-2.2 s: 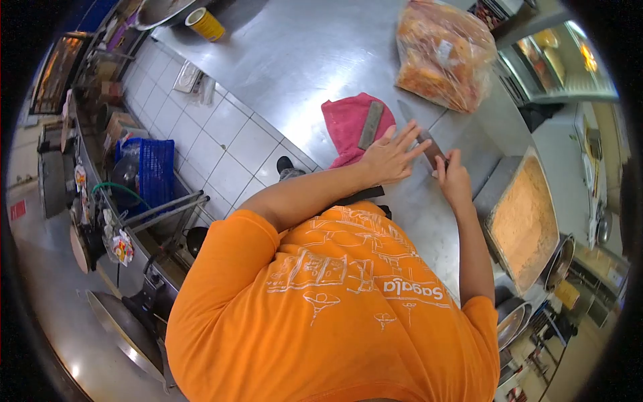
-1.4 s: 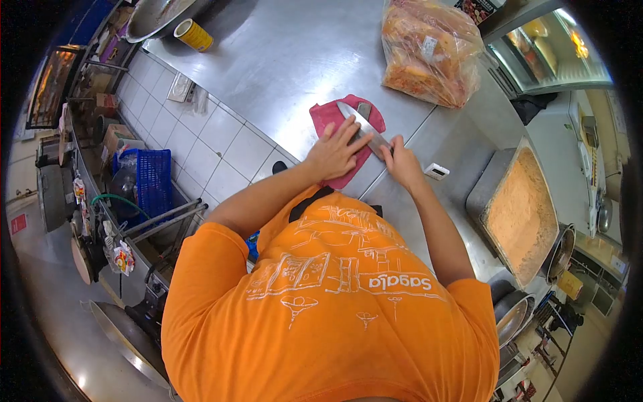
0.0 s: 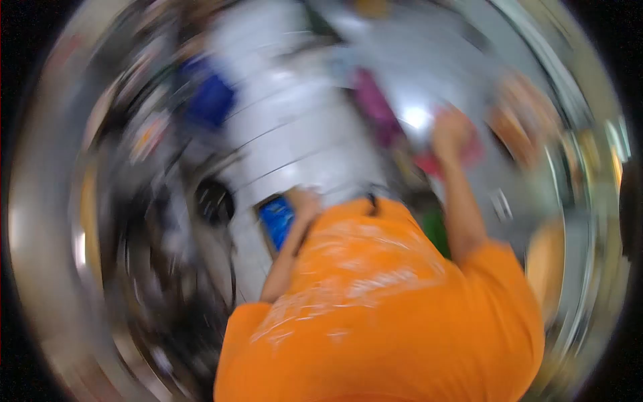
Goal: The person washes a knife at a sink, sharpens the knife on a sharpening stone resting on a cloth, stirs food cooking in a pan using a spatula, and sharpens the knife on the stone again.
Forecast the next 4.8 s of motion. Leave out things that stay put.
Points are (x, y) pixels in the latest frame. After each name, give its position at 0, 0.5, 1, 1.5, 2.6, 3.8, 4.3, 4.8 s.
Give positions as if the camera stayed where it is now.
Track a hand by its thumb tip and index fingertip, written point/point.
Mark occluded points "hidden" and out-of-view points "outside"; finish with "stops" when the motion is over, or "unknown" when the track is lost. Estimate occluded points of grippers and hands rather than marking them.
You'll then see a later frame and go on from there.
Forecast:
long metal spatula: hidden (150, 301) (93, 270) (45, 191) (76, 239) (68, 209) (75, 211) (68, 229)
left hand: (315, 196)/(315, 191) (272, 282)/(278, 278) (275, 257)/(276, 256) (296, 238)/(302, 238) (344, 236)/(349, 236) (164, 182)/(168, 177) (164, 179)/(169, 180) (237, 220)/(242, 218)
right hand: (432, 117)/(441, 118) (147, 264)/(139, 247) (114, 216)/(110, 216) (43, 144)/(41, 148) (73, 223)/(71, 220) (62, 178)/(61, 178) (77, 194)/(78, 196) (65, 214)/(65, 212)

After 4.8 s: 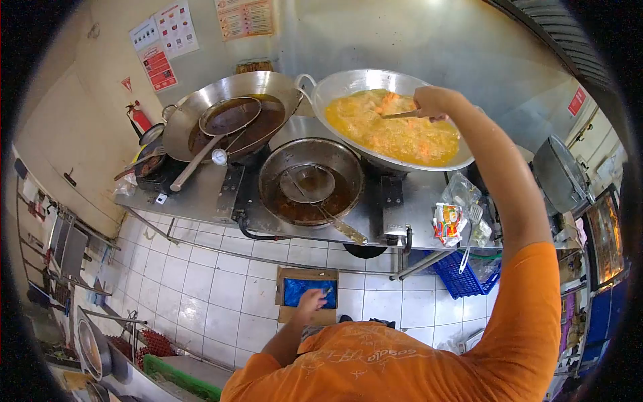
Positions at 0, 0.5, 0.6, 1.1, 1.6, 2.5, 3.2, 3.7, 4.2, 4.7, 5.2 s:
long metal spatula: (404, 115) (430, 110) (435, 119) (430, 159) (427, 131) (438, 108) (418, 130) (393, 126) (432, 118) (442, 123) (451, 141)
left hand: (322, 290)/(323, 291) (267, 334)/(266, 336) (262, 326)/(262, 329) (242, 315)/(244, 319) (246, 334)/(246, 335) (237, 327)/(239, 329) (230, 322)/(233, 324) (228, 333)/(229, 335) (232, 333)/(233, 333) (231, 335)/(233, 338) (230, 330)/(231, 333)
right hand: (422, 115)/(426, 114) (472, 98)/(473, 92) (486, 107)/(487, 100) (457, 161)/(461, 155) (427, 131)/(426, 130) (461, 106)/(466, 104) (446, 152)/(451, 146) (414, 160)/(421, 155) (438, 147)/(445, 146) (456, 145)/(461, 144) (464, 151)/(470, 155)

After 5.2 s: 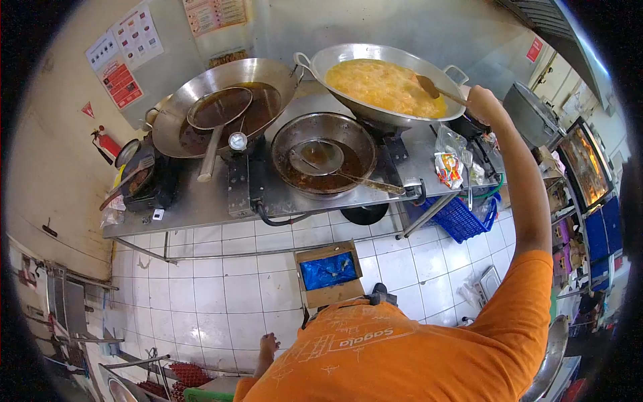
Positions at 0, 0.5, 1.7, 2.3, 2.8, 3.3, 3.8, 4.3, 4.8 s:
long metal spatula: (449, 95) (435, 91) (354, 178) (352, 182) (352, 182) (352, 182) hidden hidden hidden
left hand: (272, 330)/(273, 332) (264, 329)/(266, 329) (289, 330)/(286, 325) (313, 315)/(309, 314) (361, 299)/(358, 301) (399, 339)/(393, 340) (406, 399)/(407, 393) outside outside
right hand: (468, 101)/(472, 104) (455, 98)/(457, 100) (393, 208)/(394, 197) (497, 193)/(493, 201) (491, 182)/(495, 182) (432, 238)/(431, 233) outside/(372, 401) outside outside

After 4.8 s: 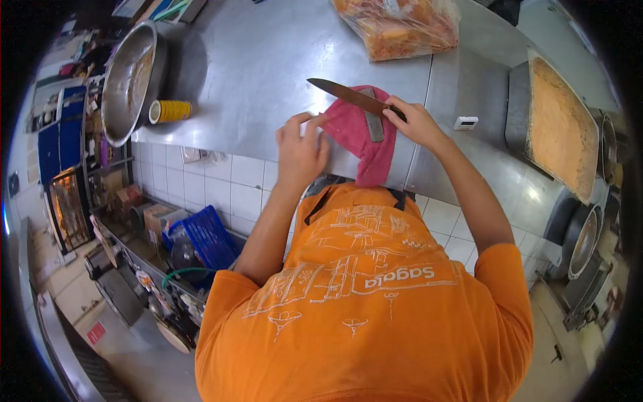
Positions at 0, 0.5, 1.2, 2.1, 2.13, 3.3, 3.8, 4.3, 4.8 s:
kitchen knife with black handle: (360, 99) (352, 114) (434, 132) (386, 117) (388, 118) (377, 111) (439, 137) (355, 101) (395, 124)
left hand: (321, 136)/(324, 118) (363, 147)/(370, 123) (426, 167)/(443, 142) (392, 159)/(401, 133) (395, 161)/(404, 135) (379, 155)/(392, 129) (428, 175)/(444, 148) (351, 139)/(368, 114) (396, 168)/(408, 142)
right hand: (384, 113)/(386, 104) (376, 120)/(379, 113) (449, 141)/(452, 136) (408, 132)/(412, 126) (411, 134)/(415, 129) (399, 126)/(402, 122) (450, 145)/(453, 140) (375, 112)/(379, 106) (417, 138)/(420, 133)

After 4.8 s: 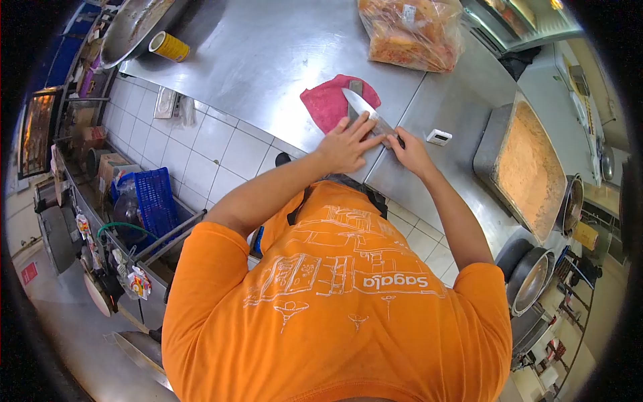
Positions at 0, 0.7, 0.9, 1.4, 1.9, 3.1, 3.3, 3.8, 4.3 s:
kitchen knife with black handle: (374, 118) (342, 100) (335, 95) (354, 105) (390, 66) (381, 92) (404, 74) (331, 81) (363, 101)
left hand: (363, 158)/(382, 135) (339, 139)/(357, 112) (336, 135)/(349, 106) (364, 140)/(370, 112) (395, 103)/(401, 77) (388, 128)/(397, 100) (408, 115)/(418, 88) (334, 120)/(347, 90) (369, 140)/(378, 109)
right hand: (391, 136)/(395, 134) (364, 110)/(368, 107) (357, 107)/(360, 104) (377, 110)/(379, 107) (413, 75)/(415, 71) (404, 101)/(412, 91) (426, 85)/(436, 78) (352, 92)/(363, 82) (382, 112)/(392, 102)

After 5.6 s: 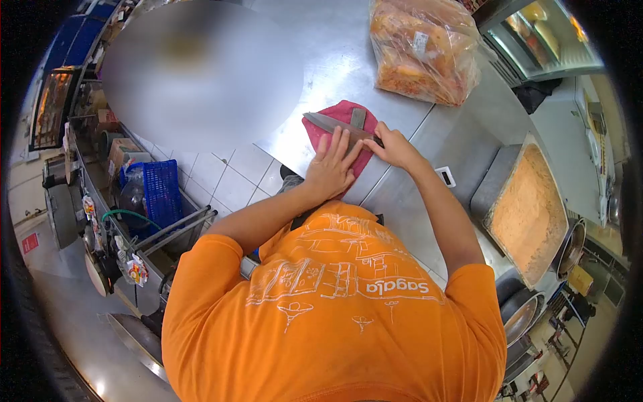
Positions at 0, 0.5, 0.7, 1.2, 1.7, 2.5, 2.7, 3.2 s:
kitchen knife with black handle: (346, 130) (416, 109) (387, 88) (334, 118) (377, 145) (242, 100) (157, 149) (139, 131)
left hand: (352, 171)/(362, 141) (416, 154)/(428, 123) (385, 140)/(398, 108) (336, 159)/(345, 132) (377, 186)/(390, 157) (230, 161)/(221, 148) (212, 189)/(212, 191) (179, 182)/(183, 188)
right hand: (366, 143)/(379, 135) (434, 123)/(448, 119) (411, 110)/(423, 108) (351, 132)/(366, 123) (397, 158)/(410, 151) (259, 110)/(267, 113) (164, 143)/(170, 145) (144, 132)/(144, 123)

